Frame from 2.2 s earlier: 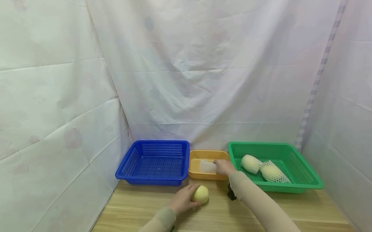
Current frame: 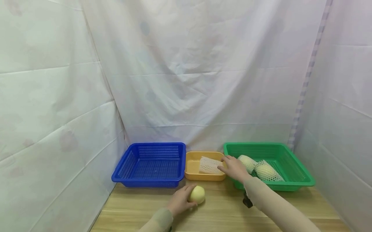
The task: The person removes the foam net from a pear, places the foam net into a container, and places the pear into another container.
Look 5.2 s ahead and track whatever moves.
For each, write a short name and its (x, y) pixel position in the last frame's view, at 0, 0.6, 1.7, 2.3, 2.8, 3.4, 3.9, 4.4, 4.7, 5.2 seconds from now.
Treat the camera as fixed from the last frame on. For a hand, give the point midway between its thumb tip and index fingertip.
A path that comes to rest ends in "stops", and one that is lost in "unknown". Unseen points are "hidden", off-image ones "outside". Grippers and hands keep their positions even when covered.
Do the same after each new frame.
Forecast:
bare yellow pear: (197, 195) (197, 194) (198, 194) (199, 193) (200, 191) (200, 183) (194, 175) (191, 171) (188, 168) (183, 163)
left hand: (197, 196) (197, 196) (197, 196) (199, 195) (200, 192) (199, 186) (194, 178) (191, 174) (188, 171) (182, 166)
right hand: (219, 166) (231, 176) (234, 183) stops

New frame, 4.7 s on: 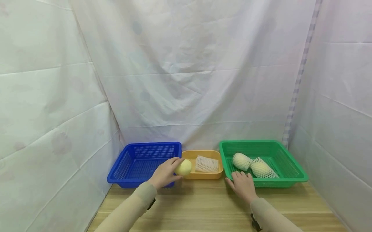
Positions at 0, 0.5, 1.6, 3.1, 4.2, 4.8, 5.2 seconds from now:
bare yellow pear: (184, 168) (178, 163) (172, 154) (167, 158) (168, 165) (167, 169) (167, 170)
left hand: (183, 170) (178, 165) (172, 156) (167, 159) (167, 167) (167, 171) (167, 172)

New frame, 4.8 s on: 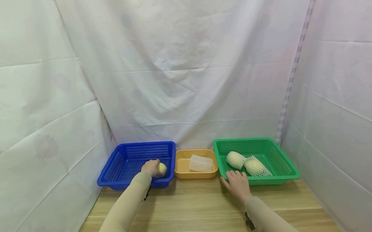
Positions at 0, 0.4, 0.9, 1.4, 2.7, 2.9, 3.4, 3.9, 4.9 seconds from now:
left hand: (161, 171) (161, 173) (162, 172) (162, 174) (161, 176) (161, 175) (162, 168) (167, 171) (171, 182)

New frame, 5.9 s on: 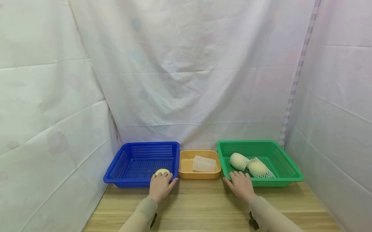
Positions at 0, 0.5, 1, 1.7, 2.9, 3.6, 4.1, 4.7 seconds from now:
right hand: (227, 181) (231, 171) (244, 157) (255, 159) (257, 169) stops

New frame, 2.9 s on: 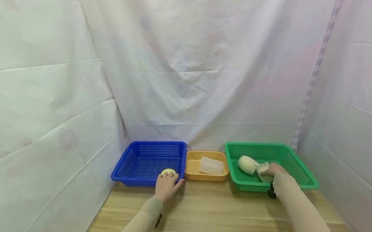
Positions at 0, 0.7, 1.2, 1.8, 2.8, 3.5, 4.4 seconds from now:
pear in white foam net: (266, 172) (265, 172) (264, 172) (265, 171) (270, 169) (268, 166) (264, 160)
right hand: (266, 174) (267, 175) (265, 177) (267, 177) (272, 171) (270, 166) (266, 162)

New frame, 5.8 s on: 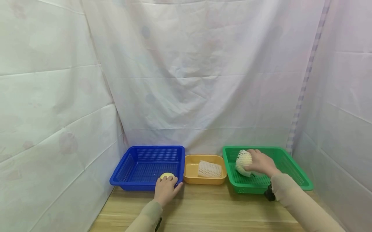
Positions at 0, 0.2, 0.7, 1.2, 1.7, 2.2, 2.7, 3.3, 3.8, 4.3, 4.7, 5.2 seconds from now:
pear in white foam net: (246, 159) (243, 160) (237, 161) (230, 164) (222, 168) (216, 175) (213, 180) (209, 186) (207, 192) (206, 196) (207, 199) (207, 200)
right hand: (247, 161) (244, 161) (237, 162) (229, 164) (220, 169) (215, 175) (212, 179) (209, 186) (207, 193) (207, 198) (207, 202) (208, 202)

